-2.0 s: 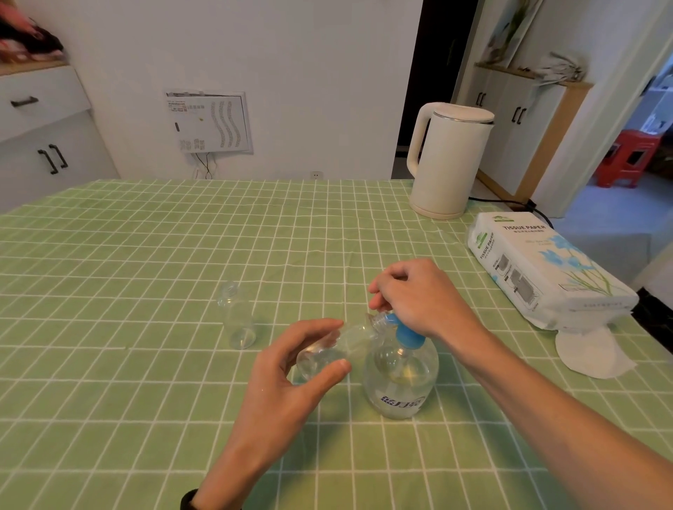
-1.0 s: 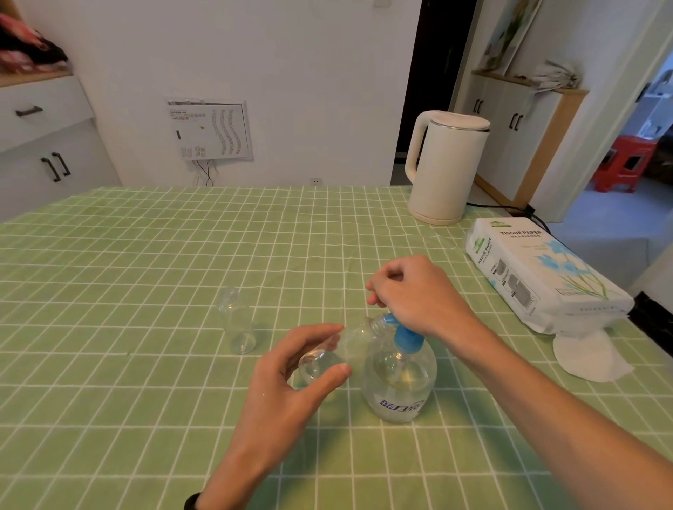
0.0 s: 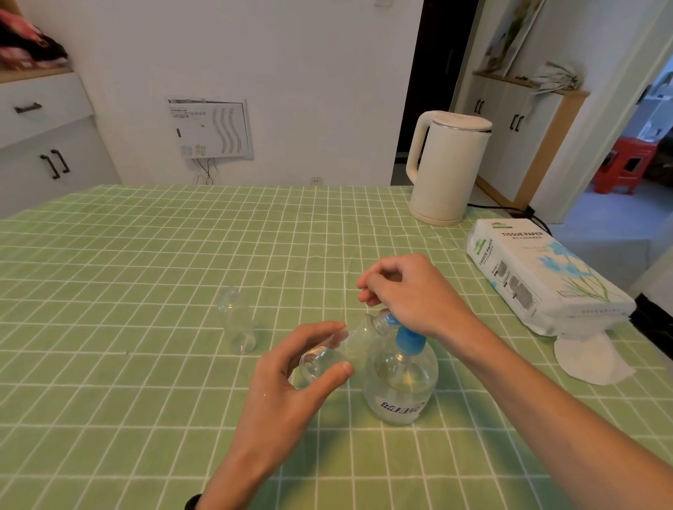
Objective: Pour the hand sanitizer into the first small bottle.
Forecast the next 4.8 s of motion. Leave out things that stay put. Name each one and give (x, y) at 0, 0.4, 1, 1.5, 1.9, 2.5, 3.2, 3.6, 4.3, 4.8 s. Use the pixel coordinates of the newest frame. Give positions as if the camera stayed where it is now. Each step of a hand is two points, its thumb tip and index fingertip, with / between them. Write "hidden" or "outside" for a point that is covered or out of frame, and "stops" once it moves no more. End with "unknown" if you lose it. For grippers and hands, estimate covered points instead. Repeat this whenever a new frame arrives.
right hand: (369, 274)/(356, 288) (377, 287)/(363, 300) (379, 287)/(365, 302) (373, 275)/(362, 285) (380, 284)/(366, 295) (381, 277)/(368, 293) (378, 273)/(365, 290) (378, 278)/(366, 295) (379, 282)/(366, 298) (379, 280)/(373, 299)

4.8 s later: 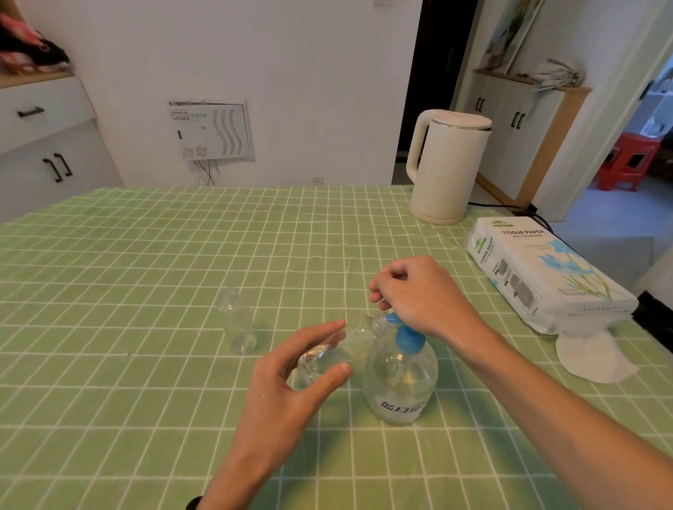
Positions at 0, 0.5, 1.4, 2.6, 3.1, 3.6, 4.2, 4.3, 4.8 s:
right hand: (379, 280)/(373, 298) (377, 286)/(376, 306) (374, 280)/(378, 297) (379, 293)/(372, 312) (377, 279)/(379, 295) (382, 291)/(376, 309) (382, 285)/(368, 303) (382, 285)/(369, 303) (380, 277)/(371, 296)

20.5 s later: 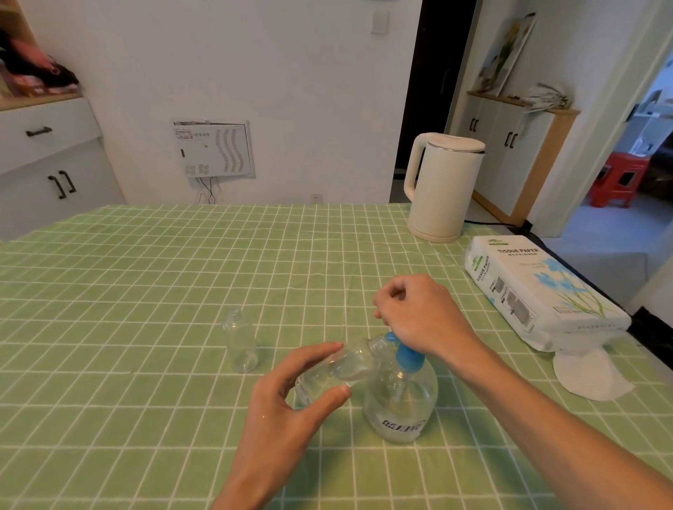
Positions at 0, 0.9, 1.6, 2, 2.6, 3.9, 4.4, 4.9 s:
right hand: (377, 295)/(374, 314) (376, 290)/(364, 298) (380, 291)/(367, 302) (383, 301)/(368, 317) (380, 293)/(371, 311) (379, 295)/(370, 313) (378, 299)/(366, 316) (376, 294)/(370, 312)

